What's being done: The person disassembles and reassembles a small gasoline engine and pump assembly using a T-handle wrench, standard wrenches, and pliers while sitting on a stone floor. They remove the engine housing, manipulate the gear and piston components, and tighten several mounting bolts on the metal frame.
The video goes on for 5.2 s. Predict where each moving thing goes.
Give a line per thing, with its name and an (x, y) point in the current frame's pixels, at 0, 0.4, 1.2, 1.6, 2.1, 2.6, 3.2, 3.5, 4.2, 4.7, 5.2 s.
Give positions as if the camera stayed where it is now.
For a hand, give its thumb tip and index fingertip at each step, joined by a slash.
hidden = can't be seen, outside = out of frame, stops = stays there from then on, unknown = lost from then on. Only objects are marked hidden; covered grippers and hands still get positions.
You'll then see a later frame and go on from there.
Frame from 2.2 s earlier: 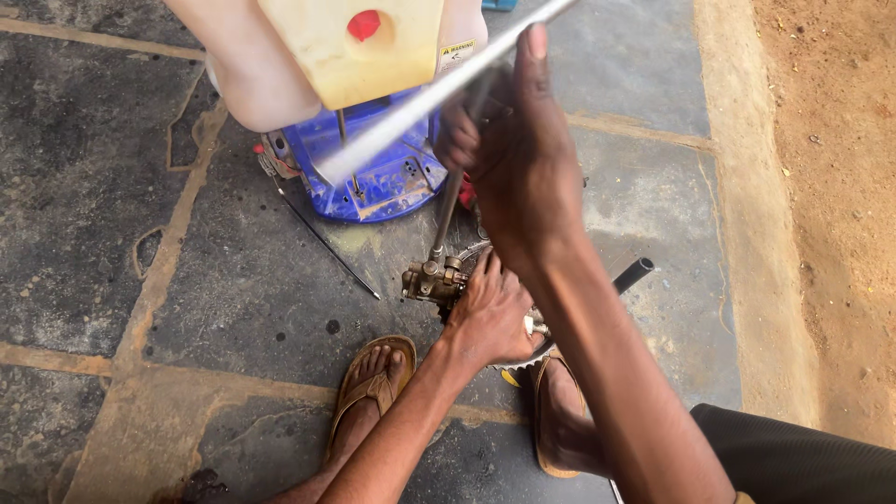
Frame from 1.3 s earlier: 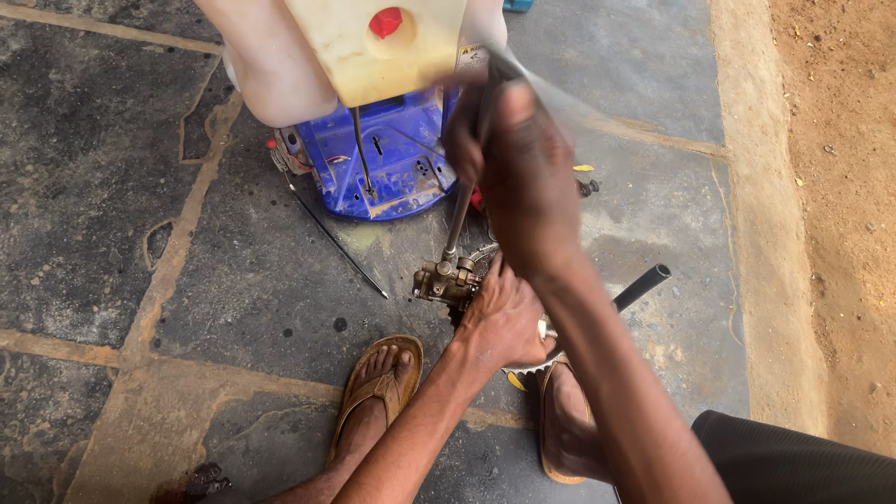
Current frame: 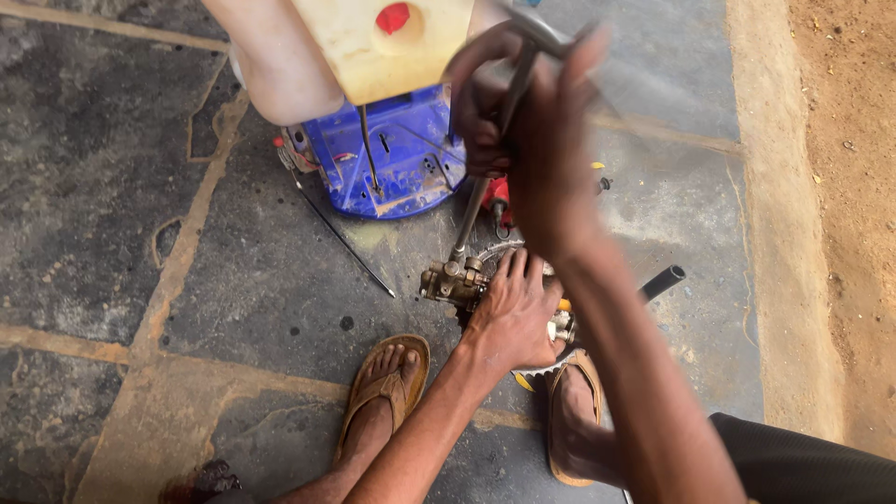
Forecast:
steel T-handle socket wrench: (511, 101) (522, 133) (543, 136) (550, 121) (514, 153) (513, 151) (495, 149) (491, 143) (512, 217) (510, 235) (496, 272)
left hand: (562, 331)/(557, 264) (573, 321)/(554, 271) (565, 317)/(527, 281) (542, 323)/(562, 247) (544, 317)/(545, 264) (540, 321)/(557, 248) (541, 323)/(556, 247) (544, 324)/(560, 238) (548, 337)/(558, 242) (540, 308)/(519, 227) (548, 301)/(518, 226)
right hand: (526, 29)/(505, 85) (657, 12)/(508, 98) (625, 33)/(512, 98) (658, 5)/(597, 94) (640, 18)/(594, 115) (685, 7)/(615, 104) (615, 16)/(572, 116) (529, 14)/(526, 53) (499, 149)/(529, 165) (535, 164)/(564, 116) (533, 172)/(543, 139)

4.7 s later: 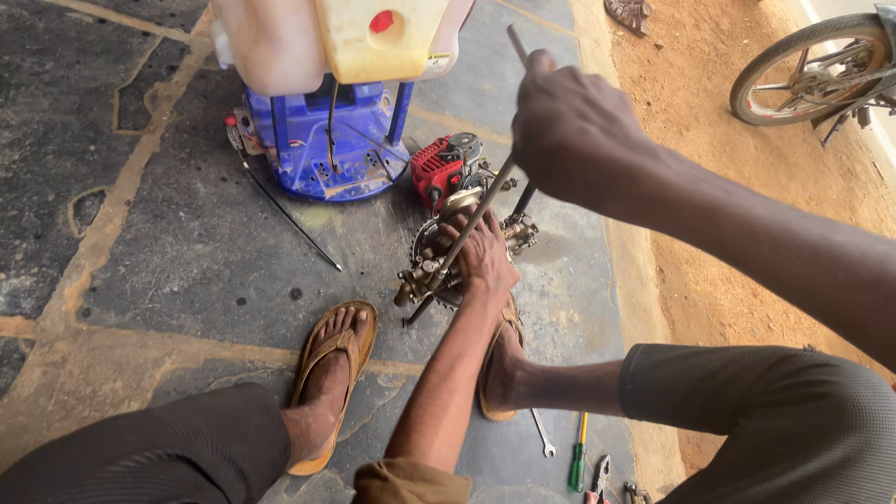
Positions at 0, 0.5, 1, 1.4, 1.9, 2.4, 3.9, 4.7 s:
steel T-handle socket wrench: (507, 168) (496, 194) (482, 216) (418, 162) (490, 161) (488, 120) (531, 155) (529, 169)
metal pump assembly with toothed gear: (459, 255) (458, 261) (452, 262) (443, 263) (456, 257) (455, 268) (453, 259) (449, 268)
left hand: (494, 271)/(477, 206) (498, 268)/(477, 205) (511, 263)/(480, 204) (514, 273)/(494, 202) (510, 270)/(488, 196) (531, 273)/(505, 209) (522, 253)/(504, 211) (516, 240)/(503, 212)
right hand: (530, 115)/(541, 92) (528, 119)/(530, 104) (524, 120)/(525, 123) (397, 136)/(397, 128) (552, 66)/(526, 116) (516, 81)/(480, 100) (563, 134)/(532, 131) (562, 98)/(541, 178)

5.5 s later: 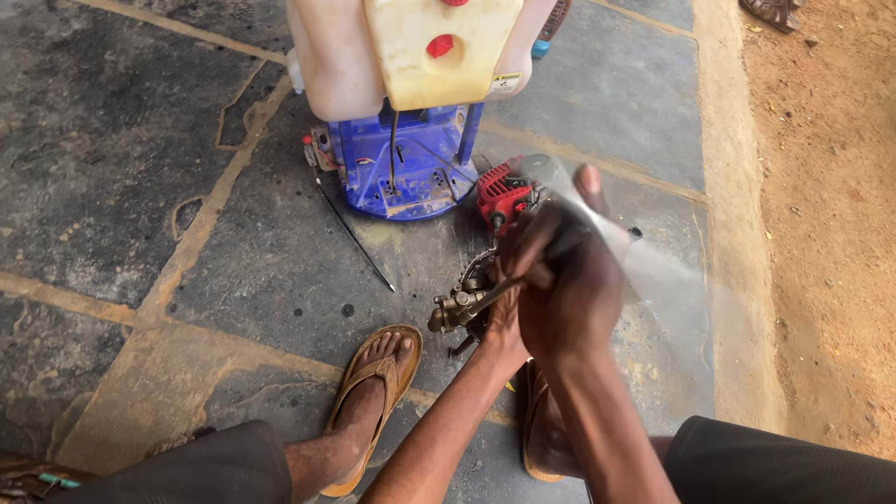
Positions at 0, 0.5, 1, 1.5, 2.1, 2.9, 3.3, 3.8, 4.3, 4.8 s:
steel T-handle socket wrench: (553, 249) (562, 229) (648, 204) (643, 201) (617, 208) (620, 222) (620, 224) (472, 355) (583, 304) (671, 286)
metal pump assembly with toothed gear: (490, 294) (503, 284) (510, 292) (511, 288) (509, 289) (506, 289) (508, 285) (512, 284) (508, 265) (507, 292)
left hand: (560, 284)/(558, 267) (541, 319)/(531, 308) (465, 317)/(448, 301) (458, 292)/(451, 291) (447, 290)/(463, 282) (442, 291)/(451, 279) (440, 290)/(454, 277) (443, 282)/(454, 278) (437, 279)/(453, 272) (441, 286)/(443, 279)
right hand: (618, 202)/(538, 259) (653, 163)/(574, 196) (762, 168)/(642, 217) (743, 165)/(630, 217) (700, 162)/(623, 217) (701, 173)/(629, 228) (671, 170)/(604, 235) (512, 269)/(493, 314) (582, 247)/(560, 300) (718, 229)/(673, 222)

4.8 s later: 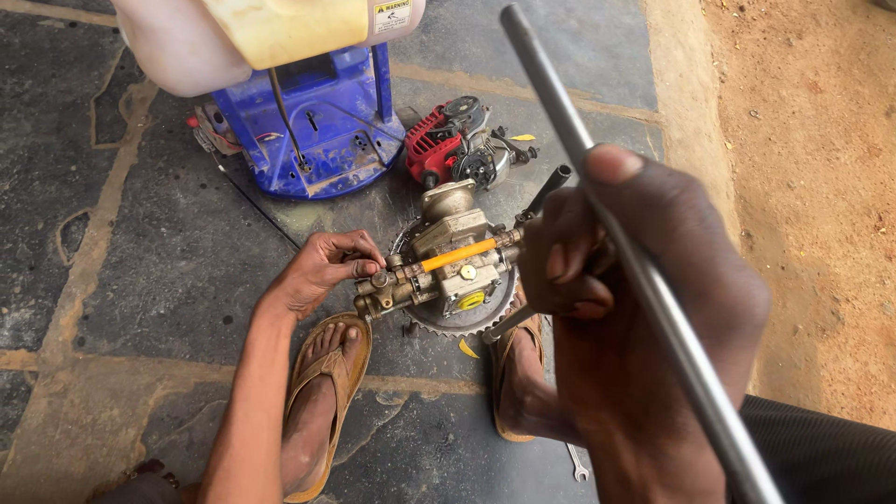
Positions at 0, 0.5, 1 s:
steel T-handle socket wrench: (595, 263) (673, 245) (734, 252)
right hand: (646, 173)/(586, 172) (753, 150)/(687, 170) (846, 153)/(756, 230)

